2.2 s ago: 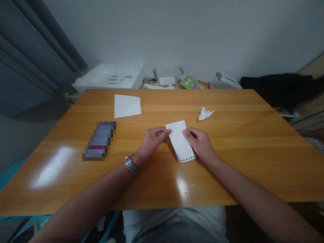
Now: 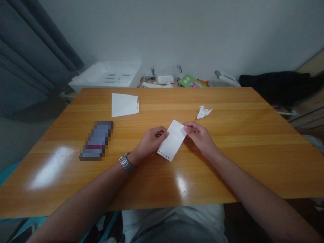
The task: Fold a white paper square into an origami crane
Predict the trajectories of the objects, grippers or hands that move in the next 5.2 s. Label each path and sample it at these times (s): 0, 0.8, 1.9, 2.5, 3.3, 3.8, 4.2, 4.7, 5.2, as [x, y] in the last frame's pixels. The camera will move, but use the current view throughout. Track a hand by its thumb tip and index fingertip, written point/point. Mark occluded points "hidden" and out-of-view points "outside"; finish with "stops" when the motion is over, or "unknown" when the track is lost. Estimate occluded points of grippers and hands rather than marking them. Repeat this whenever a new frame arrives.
folded white paper with punched holes: [172, 140] [178, 142] [180, 137] [180, 138] [177, 136] stops
left hand: [171, 133]/[169, 138] [174, 138]/[171, 142] [169, 134]/[166, 142] [172, 147]/[177, 138] [173, 144]/[174, 133] [174, 146]/[174, 133] [174, 146]/[175, 132] [159, 139]/[162, 134] [170, 143]/[171, 131]
right hand: [183, 127]/[182, 127] [184, 128]/[184, 134] [188, 124]/[188, 130] [185, 126]/[184, 126] [175, 140]/[172, 127] [183, 133]/[181, 121] [176, 139]/[173, 125] stops

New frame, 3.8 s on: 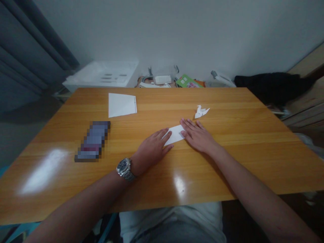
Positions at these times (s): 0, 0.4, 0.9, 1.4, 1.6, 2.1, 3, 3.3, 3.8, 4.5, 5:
left hand: [172, 146]/[172, 133] [173, 146]/[173, 132] [157, 139]/[161, 134] [168, 142]/[170, 131] [169, 146]/[169, 132] [167, 146]/[169, 132] [167, 139]/[169, 131] [163, 129]/[163, 131] [162, 129]/[163, 124] [164, 130]/[163, 126] [162, 129]/[161, 126]
right hand: [181, 133]/[179, 121] [174, 139]/[171, 124] [174, 141]/[172, 126] [173, 141]/[171, 126] [174, 141]/[171, 126] [182, 135]/[179, 123] [183, 133]/[178, 131] [184, 129]/[183, 125] [182, 128]/[182, 128] [181, 129]/[183, 130] [182, 128]/[182, 124]

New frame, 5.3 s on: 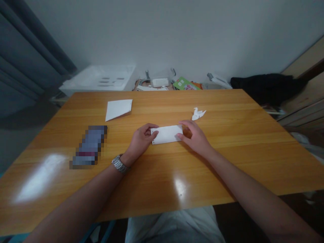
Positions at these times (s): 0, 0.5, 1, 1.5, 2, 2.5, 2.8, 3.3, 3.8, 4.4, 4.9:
folded white paper with punched holes: [167, 134] [167, 136] [166, 136] [167, 135] [171, 136] stops
left hand: [158, 132]/[157, 129] [157, 133]/[158, 129] [163, 144]/[165, 140] [164, 143]/[165, 140] [160, 133]/[162, 130] [163, 141]/[168, 136] [164, 148]/[170, 139] [167, 149]/[171, 138] [168, 148]/[171, 137] [167, 148]/[170, 138] [163, 144]/[165, 133]
right hand: [178, 135]/[178, 124] [173, 144]/[168, 136] [173, 144]/[167, 135] [175, 140]/[170, 139] [179, 132]/[176, 132] [179, 132]/[178, 131] [179, 133]/[178, 132] [172, 142]/[168, 131] [171, 143]/[170, 131] [185, 139]/[180, 129] [183, 143]/[182, 129]

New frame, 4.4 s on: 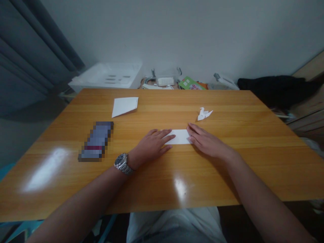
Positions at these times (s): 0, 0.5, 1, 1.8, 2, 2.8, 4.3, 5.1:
folded white paper with punched holes: [176, 136] [175, 137] [174, 135] [166, 131] [166, 132] [164, 133] [167, 133] [168, 133]
left hand: [171, 147]/[175, 137] [168, 142]/[170, 131] [171, 147]/[175, 137] [170, 145]/[172, 133] [170, 146]/[171, 137] [165, 142]/[172, 136] [170, 149]/[170, 143] [170, 148]/[174, 141]
right hand: [189, 139]/[185, 128] [188, 142]/[187, 128] [185, 140]/[185, 128] [180, 148]/[174, 141] [180, 146]/[175, 138] [182, 144]/[177, 138] stops

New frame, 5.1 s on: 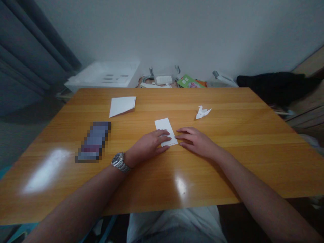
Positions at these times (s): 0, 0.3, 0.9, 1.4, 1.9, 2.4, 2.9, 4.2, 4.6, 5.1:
folded white paper with punched holes: [166, 132] [166, 132] [165, 133] [165, 132] [169, 132] [171, 132] [172, 132] [173, 134] [172, 136] [172, 137]
left hand: [169, 147]/[172, 141] [167, 146]/[172, 140] [169, 150]/[171, 141] [172, 147]/[172, 139] [168, 141]/[169, 140] [167, 140]/[169, 136] [167, 139]/[167, 139] [168, 138]/[167, 127] [167, 137]/[167, 130] [166, 137]/[165, 131]
right hand: [181, 143]/[175, 139] [180, 143]/[175, 138] [178, 141]/[174, 141] [176, 143]/[173, 143] [177, 144]/[174, 144] [178, 144]/[173, 139] [178, 138]/[176, 138] [178, 134]/[179, 131] [177, 136]/[175, 127] [177, 137]/[175, 131]

